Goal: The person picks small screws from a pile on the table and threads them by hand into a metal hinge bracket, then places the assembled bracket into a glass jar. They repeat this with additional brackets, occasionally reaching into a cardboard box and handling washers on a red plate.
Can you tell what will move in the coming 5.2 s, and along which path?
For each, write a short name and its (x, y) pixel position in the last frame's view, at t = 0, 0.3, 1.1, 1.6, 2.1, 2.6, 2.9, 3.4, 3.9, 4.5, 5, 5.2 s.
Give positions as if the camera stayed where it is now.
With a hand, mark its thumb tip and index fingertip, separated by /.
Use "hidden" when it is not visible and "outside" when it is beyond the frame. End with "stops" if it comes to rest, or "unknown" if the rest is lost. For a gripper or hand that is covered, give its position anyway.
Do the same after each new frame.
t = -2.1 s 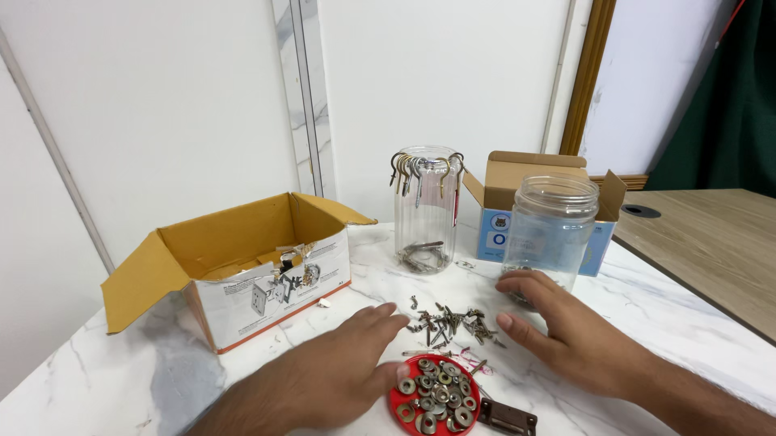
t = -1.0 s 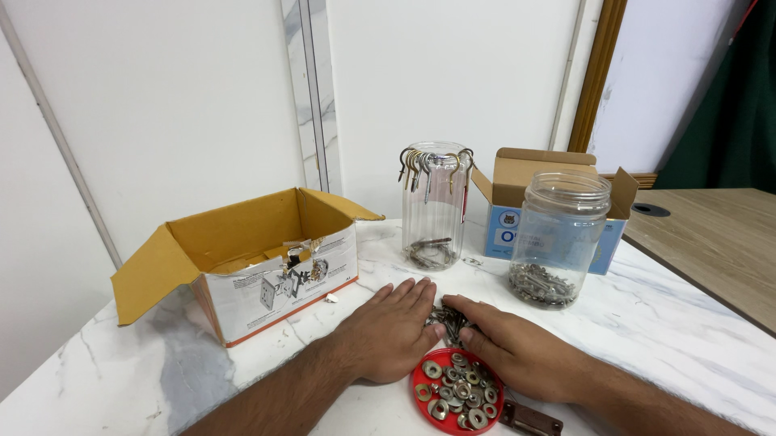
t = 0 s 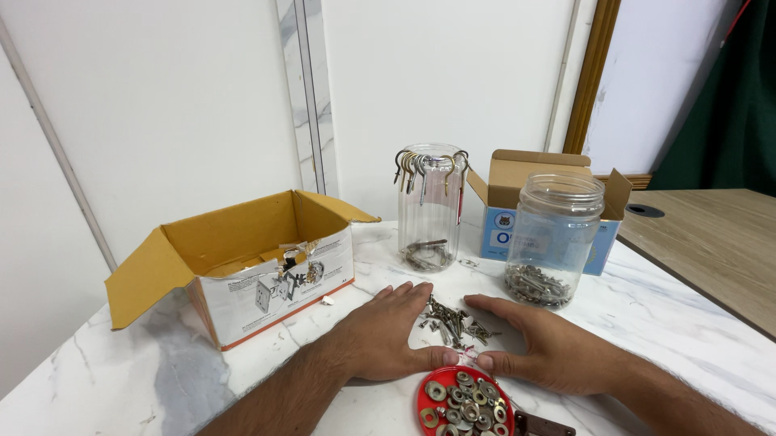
brown metal bracket: (544, 426) (544, 426) (533, 415) (520, 384) (457, 308) (447, 296) (448, 301) (445, 260) (447, 246) (451, 230) (486, 234) (490, 252)
red plate of washers: (463, 408) (443, 401) stops
left hand: (454, 362)/(421, 288) (451, 368)/(418, 291) (430, 297)/(416, 284) (433, 303)/(418, 286) (423, 287)/(413, 279) (423, 286)/(413, 278) (421, 288)/(412, 281) (419, 272)/(416, 268) (456, 274)/(451, 257) (459, 281)/(463, 285) (445, 284)/(446, 288) (437, 275)/(442, 283)
right hand: (472, 360)/(465, 302) (470, 370)/(463, 300) (556, 428)/(559, 413) (500, 405)/(494, 391) (451, 324)/(459, 305) (445, 310)/(448, 293) (452, 313)/(458, 299) (445, 272)/(459, 270) (453, 254)/(465, 256) (462, 229)/(460, 247) (500, 218)/(478, 238) (469, 254)/(475, 263)

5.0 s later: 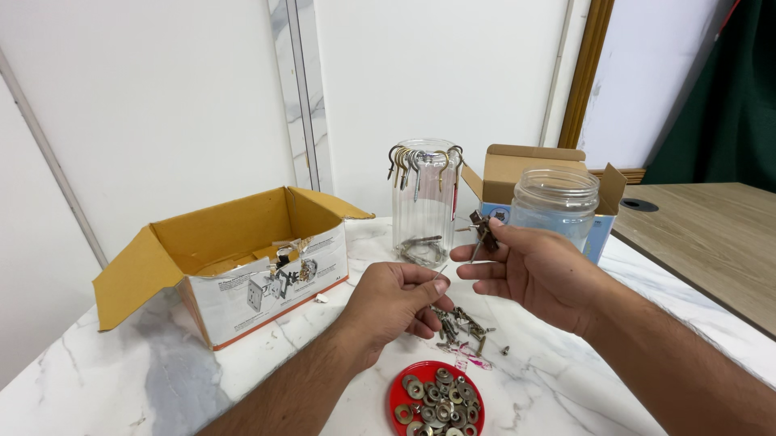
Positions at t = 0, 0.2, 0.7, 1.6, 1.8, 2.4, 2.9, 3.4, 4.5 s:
brown metal bracket: (484, 231) (487, 250) (480, 285) hidden hidden hidden (495, 294) (487, 293) hidden
thin silver nail: (441, 271) (436, 266) (457, 285) (458, 283) (450, 255) (404, 123) hidden hidden hidden
left hand: (442, 282)/(443, 287) (434, 273)/(439, 281) (444, 293)/(457, 301) (453, 285)/(458, 282) (439, 256)/(440, 252) (390, 115)/(388, 115) (424, 189)/(421, 186) (479, 280)/(468, 264) (463, 284)/(459, 291)
right hand: (498, 216)/(475, 236) (466, 252)/(472, 261) (452, 291)/(459, 303) (468, 277)/(470, 292) (478, 265)/(476, 286) (473, 268)/(466, 292) (482, 259)/(471, 288) (485, 268)/(465, 278) (465, 269)/(450, 302)

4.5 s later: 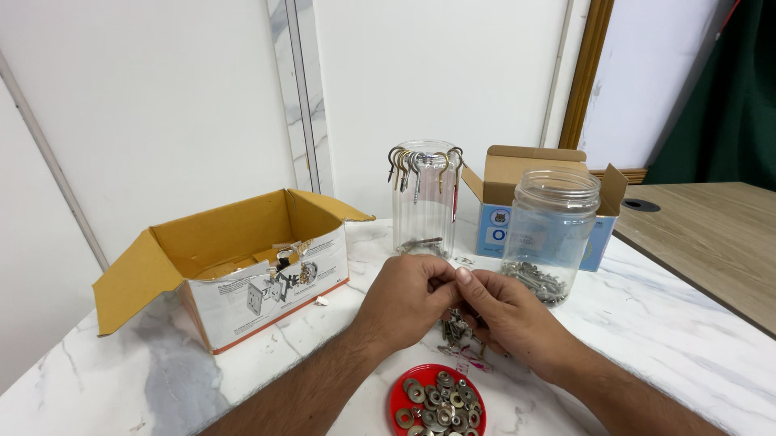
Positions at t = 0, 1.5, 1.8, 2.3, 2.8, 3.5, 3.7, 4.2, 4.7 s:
brown metal bracket: hidden (477, 283) (461, 272) (452, 260) (414, 252) (424, 269) stops
left hand: (463, 284)/(458, 291) (462, 267)/(458, 276) (451, 258)/(447, 266) (440, 249)/(438, 261) (400, 245)/(401, 261) (412, 258)/(412, 275) stops
right hand: (465, 270)/(450, 303) (483, 277)/(471, 295) (495, 248)/(457, 304) (474, 281)/(459, 295) (512, 232)/(479, 231) (562, 146)/(543, 139) (567, 152)/(537, 153) (564, 148)/(536, 149) (553, 156)/(532, 152)

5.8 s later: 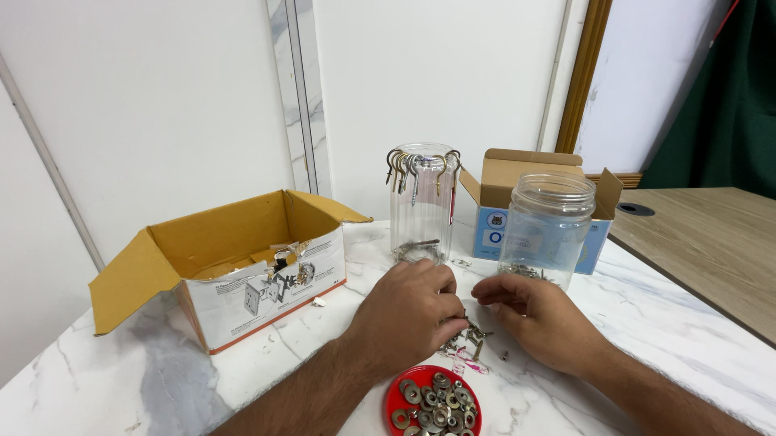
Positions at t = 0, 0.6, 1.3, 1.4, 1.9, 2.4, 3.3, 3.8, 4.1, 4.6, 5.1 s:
brown metal bracket: hidden hidden (445, 328) (448, 321) (464, 287) (475, 276) (490, 308) (487, 305) (480, 302) (486, 313) (482, 308)
left hand: (464, 329)/(452, 320) (460, 313)/(448, 306) (427, 266)/(419, 270) (418, 263)/(413, 269) (424, 264)/(424, 267) (464, 286)/(468, 275) (445, 277)/(451, 280) (426, 267)/(437, 269) (454, 271)/(446, 285) (446, 288)/(452, 286) (448, 266)/(468, 304)
right hand: (489, 308)/(475, 293) (465, 321)/(450, 303) (455, 338)/(438, 318) (454, 342)/(434, 325) (466, 301)/(454, 278) (486, 270)/(476, 272) (491, 284)/(466, 286) (491, 315)/(468, 280) (477, 311)/(462, 280) (483, 285)/(462, 288) (464, 291)/(472, 309)

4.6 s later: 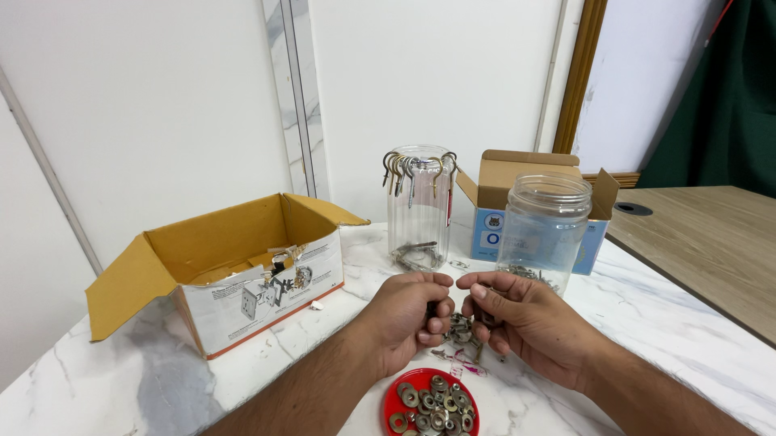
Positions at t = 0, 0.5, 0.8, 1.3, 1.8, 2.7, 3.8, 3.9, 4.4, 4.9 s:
brown metal bracket: (484, 314) (479, 309) (476, 306) (471, 301) (471, 282) hidden hidden hidden hidden hidden
wide clear jar with threaded neck: (541, 241) (541, 241) (541, 241) (541, 241) (541, 241) (541, 241) (541, 241) (541, 241) (519, 236) (476, 252)
left hand: (443, 289)/(449, 287) (445, 268)/(465, 305) (438, 262)/(457, 303) (447, 270)/(470, 305) (486, 277)/(482, 298) (432, 260)/(436, 284) (409, 266)/(439, 276) (410, 268)/(440, 278) (401, 259)/(414, 267) (369, 162)/(381, 192)
right hand: (480, 286)/(459, 289) (461, 292)/(469, 309) (451, 304)/(456, 294) (456, 310)/(462, 290) (468, 298)/(458, 263) (483, 267)/(473, 269) (569, 224)/(630, 195) (530, 235)/(611, 197) (493, 270)/(551, 209) (465, 302)/(505, 203)

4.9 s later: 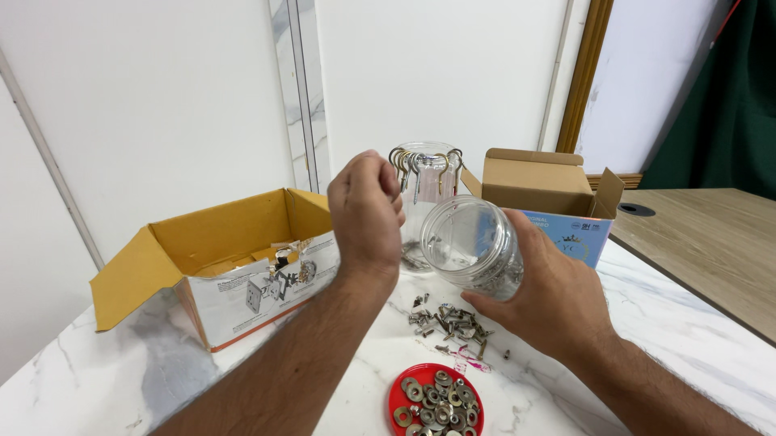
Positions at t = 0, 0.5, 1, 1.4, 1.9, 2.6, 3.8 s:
brown metal bracket: hidden hidden hidden hidden (495, 314) hidden (446, 313)
wide clear jar with threaded neck: (479, 249) (508, 241) (512, 249) (540, 248) (533, 244) stops
left hand: (373, 158)/(384, 189) (507, 175)/(498, 199) (464, 197)/(481, 170) (430, 321)/(409, 287) (432, 327)/(416, 296) (424, 327)/(417, 300) (395, 327)/(416, 296)
right hand: (466, 299)/(508, 200) (472, 296)/(526, 209) (483, 280)/(539, 218) (523, 259)/(601, 211) (511, 322)/(477, 313) (456, 354)/(434, 324) (449, 321)/(434, 301)

